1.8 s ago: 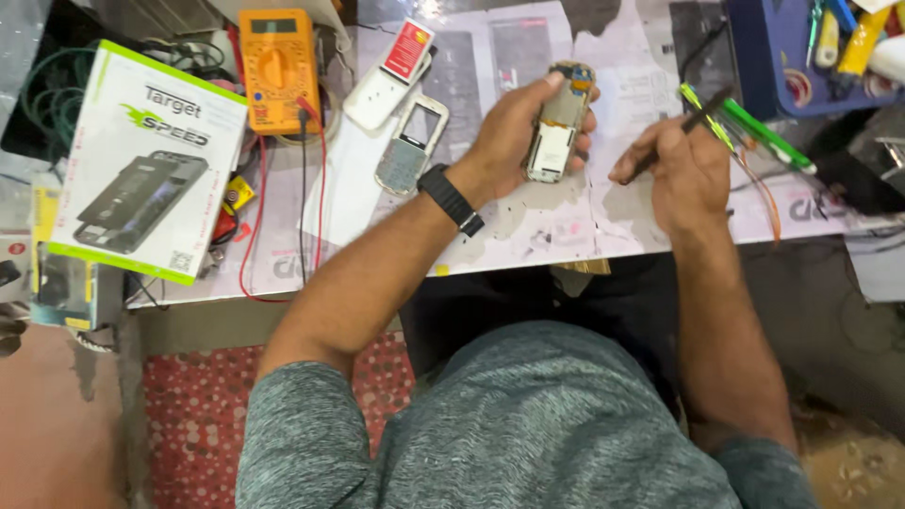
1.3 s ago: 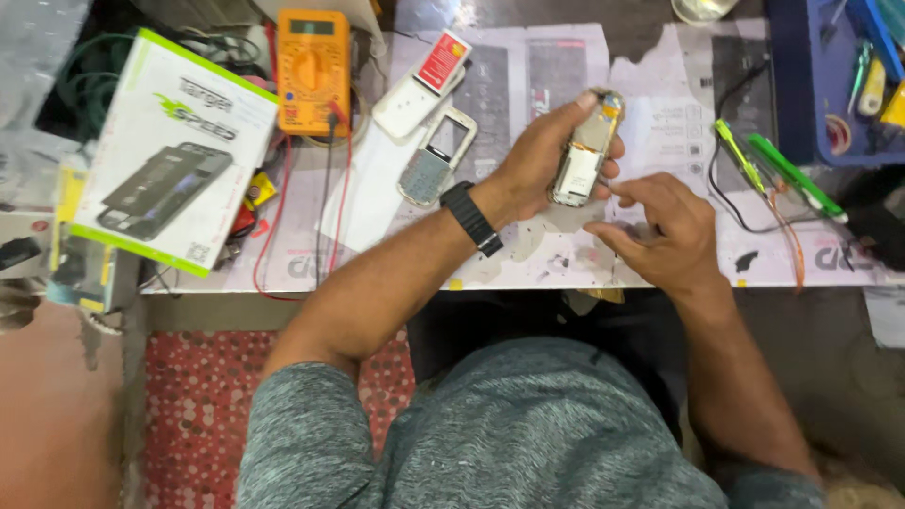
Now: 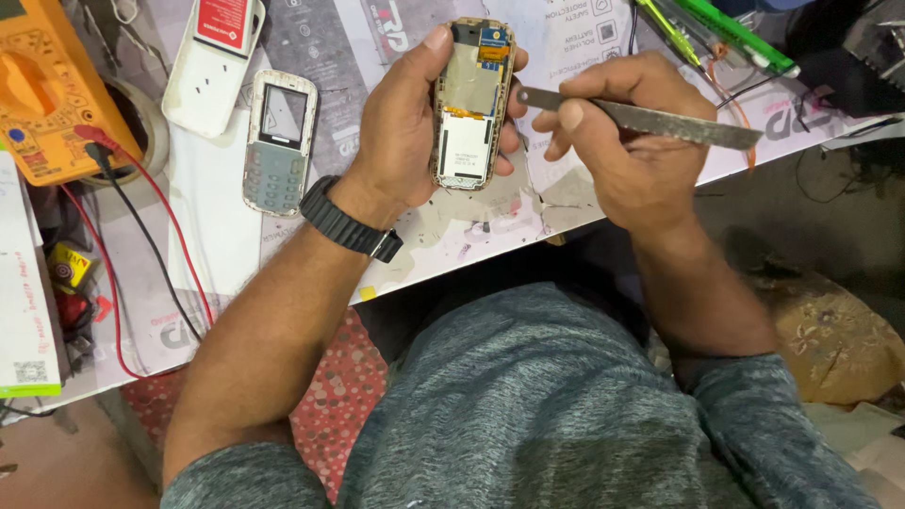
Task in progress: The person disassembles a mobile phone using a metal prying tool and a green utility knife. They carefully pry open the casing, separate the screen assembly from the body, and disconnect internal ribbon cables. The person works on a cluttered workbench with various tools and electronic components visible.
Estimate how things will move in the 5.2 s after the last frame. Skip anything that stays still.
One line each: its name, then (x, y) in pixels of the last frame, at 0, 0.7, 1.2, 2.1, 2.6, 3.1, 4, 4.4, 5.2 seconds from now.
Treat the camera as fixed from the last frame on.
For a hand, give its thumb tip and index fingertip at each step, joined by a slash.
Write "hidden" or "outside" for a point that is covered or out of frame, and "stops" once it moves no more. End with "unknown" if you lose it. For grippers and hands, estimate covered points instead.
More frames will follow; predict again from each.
flat metal prying blade: (636, 117) (618, 110) (625, 101) (624, 98) (616, 107) (612, 113) (615, 120) (620, 128) (601, 141)
left hand: (432, 29)/(519, 56) (434, 35)/(517, 60) (438, 36)/(521, 73) (445, 39)/(516, 87) (441, 35)/(517, 90) (440, 33)/(523, 85) (432, 26)/(525, 78) (438, 29)/(525, 75) (429, 35)/(512, 69)
right hand: (572, 100)/(575, 98) (557, 94)/(558, 89) (557, 91)/(555, 90) (559, 93)/(555, 82) (558, 105)/(551, 88) (555, 109)/(550, 88) (556, 103)/(554, 90) (562, 105)/(562, 99) (542, 123)/(537, 115)

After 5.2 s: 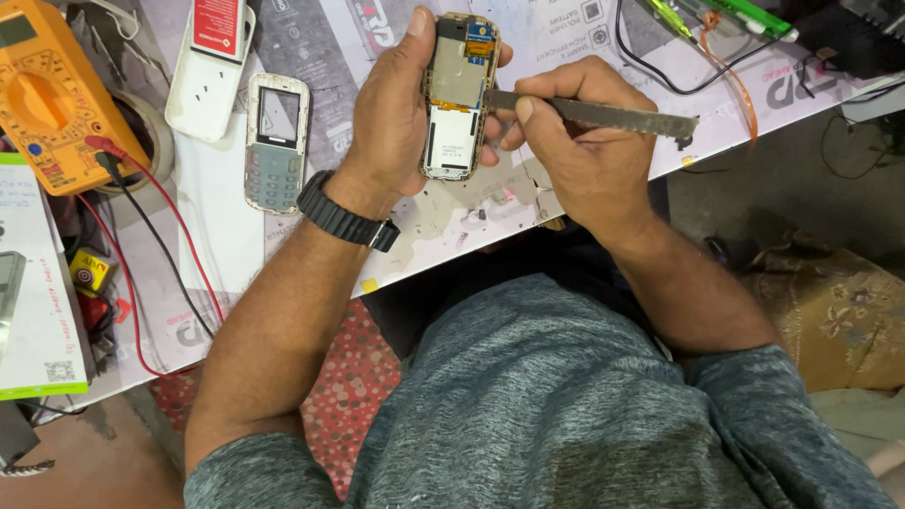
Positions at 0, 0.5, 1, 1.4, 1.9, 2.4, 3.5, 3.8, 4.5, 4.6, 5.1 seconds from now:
opened phone body with exposed electronics: (460, 96) (458, 90) (452, 87) (450, 88) (448, 91) (446, 83) (455, 110) (457, 112) (458, 118) (460, 117) (470, 120)
flat metal prying blade: (591, 113) (581, 112) (589, 100) (585, 105) (577, 115) (587, 101) (592, 30) (584, 24) (549, 15) (539, 6) outside
left hand: (408, 18)/(497, 48) (403, 3)/(488, 33) (396, 3)/(486, 31) (392, 1)/(484, 31) (392, 4)/(493, 46) (393, 7)/(484, 31) (429, 25)/(504, 74) (432, 32)/(504, 79) (447, 61)/(496, 90) (445, 69)/(497, 84) (457, 82)/(488, 74)
right hand: (530, 99)/(525, 92) (526, 105)/(524, 88) (531, 87)/(532, 75) (525, 93)/(523, 83) (523, 104)/(516, 88) (531, 92)/(528, 79) (503, 55)/(502, 41) (501, 64)/(498, 45) (486, 50)/(483, 34) (487, 45)/(477, 38) (489, 28)/(480, 32)

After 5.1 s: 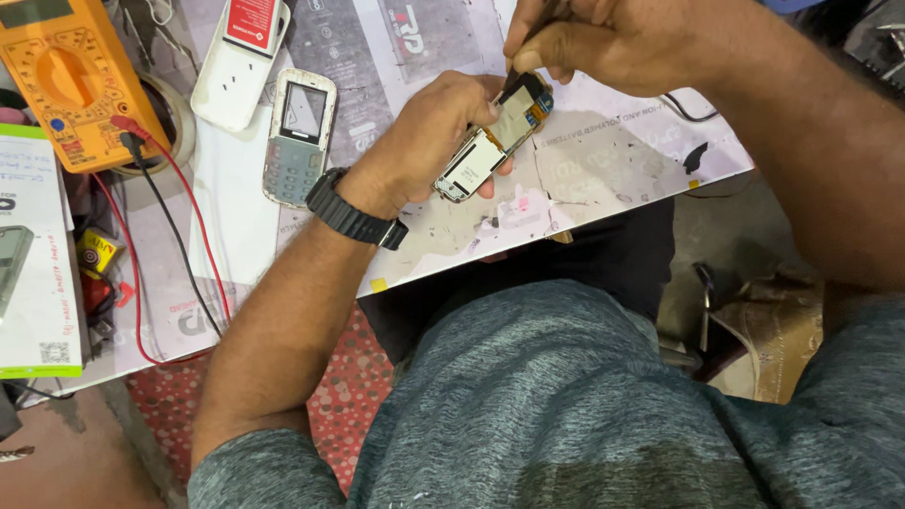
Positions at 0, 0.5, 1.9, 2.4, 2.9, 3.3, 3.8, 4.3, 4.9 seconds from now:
opened phone body with exposed electronics: (493, 137) (495, 138) (492, 138) (492, 128) (495, 126) (494, 132) (499, 120) (493, 107) (494, 103)
flat metal prying blade: (537, 28) (529, 29) (575, 30) (633, 101) (578, 135) stops
left hand: (486, 101)/(512, 96) (491, 105)/(526, 102) (484, 106)/(531, 112) (486, 96)/(530, 90) (474, 87)/(534, 84) (479, 90)/(533, 91) (486, 91)/(533, 76) (497, 80)/(528, 57) (500, 74)/(530, 57)
right hand: (522, 53)/(512, 56) (516, 50)/(512, 49) (547, 68)/(547, 63) (612, 163)/(604, 99) (598, 181)/(614, 88) (675, 488)/(702, 495) (650, 405)/(674, 414) (587, 154)/(593, 124) (576, 141)/(591, 132)

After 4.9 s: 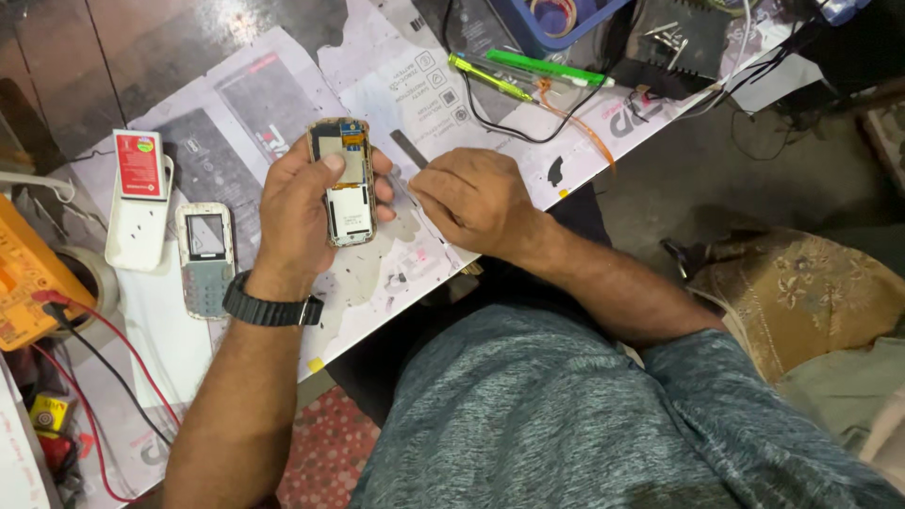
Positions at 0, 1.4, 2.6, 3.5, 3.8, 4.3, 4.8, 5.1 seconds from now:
opened phone body with exposed electronics: (344, 182) (343, 196) (360, 206) (362, 208) (357, 206) (360, 209) stops
green utility knife: (549, 68) (453, 168) (453, 148) (465, 164) (536, 158) (476, 108) (468, 96) (468, 94)
left hand: (337, 160)/(360, 138) (326, 175)/(355, 149) (352, 183)/(376, 153) (353, 184)/(378, 164) (350, 180)/(378, 166) (351, 181)/(380, 172) stops
right hand: (419, 191)/(419, 182) (451, 182)/(440, 171) (436, 169)/(443, 148) (455, 169)/(428, 160) (495, 148)/(461, 130) (414, 148)/(406, 129) (390, 145)/(385, 134) (394, 142)/(390, 133)

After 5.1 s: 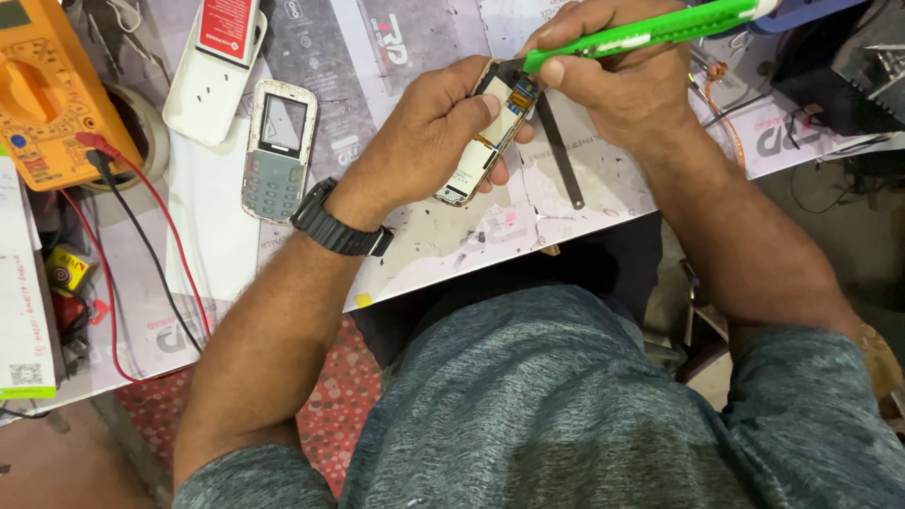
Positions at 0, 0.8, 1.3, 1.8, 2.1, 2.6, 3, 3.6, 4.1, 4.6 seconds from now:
green utility knife: (648, 33) (628, 30) (613, 31) (613, 33) (610, 33) (608, 32) (605, 35) (624, 36) stops
right hand: (548, 62)/(552, 50) (547, 66)/(553, 48) (545, 69)/(549, 52) (547, 73)/(549, 56) (546, 73)/(549, 59) (550, 74)/(551, 59) (552, 73)/(552, 62) (550, 69)/(557, 52) (547, 74)/(556, 51) (542, 82)/(549, 60)

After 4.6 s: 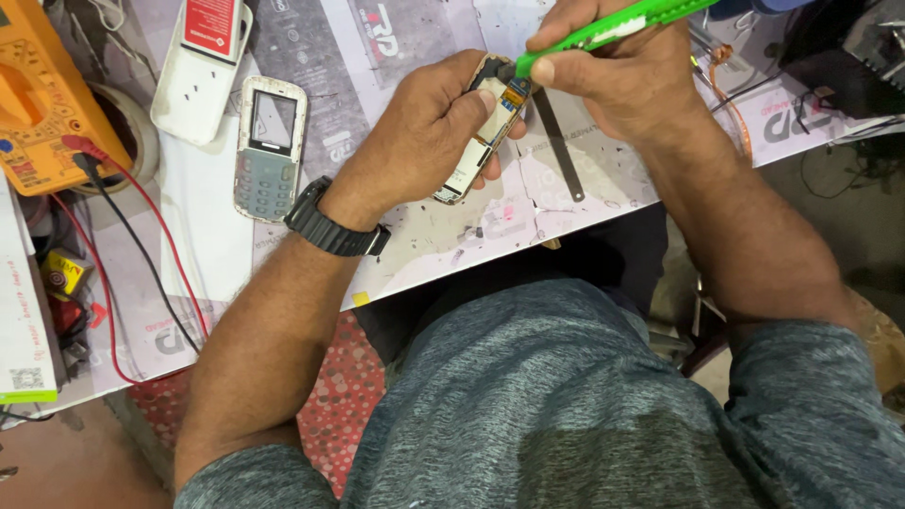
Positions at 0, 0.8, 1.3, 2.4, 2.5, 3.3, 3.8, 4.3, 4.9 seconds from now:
opened phone body with exposed electronics: (481, 133) (481, 119) (470, 124) (466, 112) (466, 110) (473, 129) (472, 124) (473, 125) (467, 108)
green utility knife: (625, 24) (602, 86) hidden hidden hidden hidden hidden hidden hidden
left hand: (486, 87)/(516, 91) (471, 102)/(517, 73) (470, 101)/(512, 68) (458, 64)/(500, 61) (458, 66)/(500, 58) (461, 79)/(493, 71) (462, 75)/(496, 63) (460, 74)/(495, 68) (455, 69)/(504, 49)
right hand: (540, 68)/(547, 44) (607, 90)/(633, 51) (504, 79)/(499, 70) (495, 45)/(505, 46) (499, 49)/(507, 44) (492, 68)/(505, 50) (491, 58)/(511, 44) (480, 91)/(507, 58) (506, 74)/(503, 52)

